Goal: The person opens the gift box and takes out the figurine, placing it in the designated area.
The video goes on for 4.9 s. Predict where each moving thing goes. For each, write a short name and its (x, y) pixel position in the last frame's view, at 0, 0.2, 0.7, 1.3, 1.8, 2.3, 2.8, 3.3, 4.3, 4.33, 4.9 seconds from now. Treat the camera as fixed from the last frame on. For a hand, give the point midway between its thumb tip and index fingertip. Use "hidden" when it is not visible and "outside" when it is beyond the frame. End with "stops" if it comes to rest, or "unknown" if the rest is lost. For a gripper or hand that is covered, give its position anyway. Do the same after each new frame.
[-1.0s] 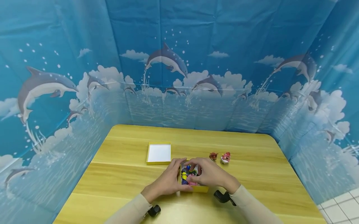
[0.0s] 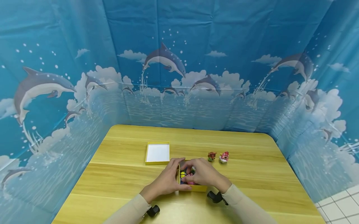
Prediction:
yellow and blue minion figurine: (183, 177) (183, 176) (184, 176) (185, 175) (185, 174) (186, 172) (189, 170) (192, 169) (206, 166) (207, 166) (215, 166)
right hand: (187, 175) (187, 176) (189, 175) (190, 174) (190, 172) (190, 170) (193, 168) (195, 167) (209, 164) (210, 164) (219, 164)

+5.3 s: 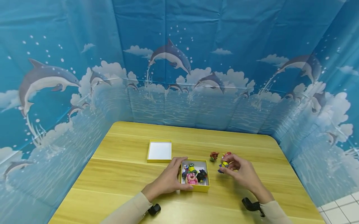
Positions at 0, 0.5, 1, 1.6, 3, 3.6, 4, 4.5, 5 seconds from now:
yellow and blue minion figurine: (223, 167) (228, 169) (234, 168) (237, 165) (239, 163) stops
right hand: (227, 165) (232, 167) (237, 167) (241, 164) (244, 162) stops

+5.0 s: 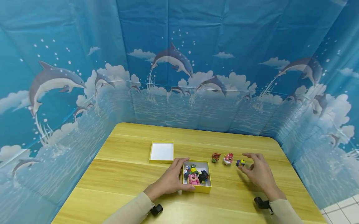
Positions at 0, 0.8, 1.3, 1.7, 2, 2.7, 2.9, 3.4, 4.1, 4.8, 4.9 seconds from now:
right hand: (246, 161) (229, 159) (211, 164) (203, 166) (198, 169) (193, 171) (192, 173) (192, 172) stops

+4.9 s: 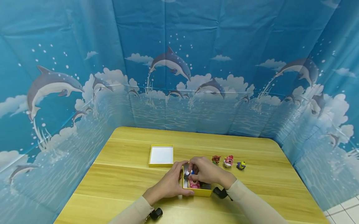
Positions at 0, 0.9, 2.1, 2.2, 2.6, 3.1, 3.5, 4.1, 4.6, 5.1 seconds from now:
gray cartoon cat figurine: (188, 175) (190, 174) (195, 170) (195, 170) (197, 169) (201, 166) (206, 163) (214, 160) (222, 158) (231, 157)
right hand: (195, 175) (197, 177) (197, 173) (197, 173) (198, 172) (202, 167) (207, 164) (216, 161) (225, 159) (235, 158)

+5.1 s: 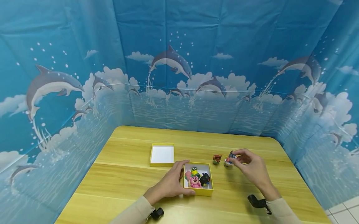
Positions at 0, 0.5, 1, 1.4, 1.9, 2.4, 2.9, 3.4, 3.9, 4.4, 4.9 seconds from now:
gray cartoon cat figurine: (232, 156) (240, 155) (248, 155) (252, 158) (256, 162) stops
right hand: (237, 157) (246, 156) (254, 155) (259, 158) (262, 160) (258, 163) (258, 164) (260, 164) (265, 163) (252, 164) (235, 165)

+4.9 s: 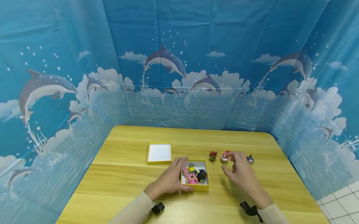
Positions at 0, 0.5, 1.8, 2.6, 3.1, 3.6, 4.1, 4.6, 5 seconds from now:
black dragon figurine: (201, 175) (201, 175) (201, 175) (202, 174) (201, 173) (201, 171) (201, 168) (203, 165) (205, 163)
right hand: (230, 162) (214, 170) (204, 177) (203, 175) (203, 175) (203, 173) (204, 169) (205, 166) (206, 165)

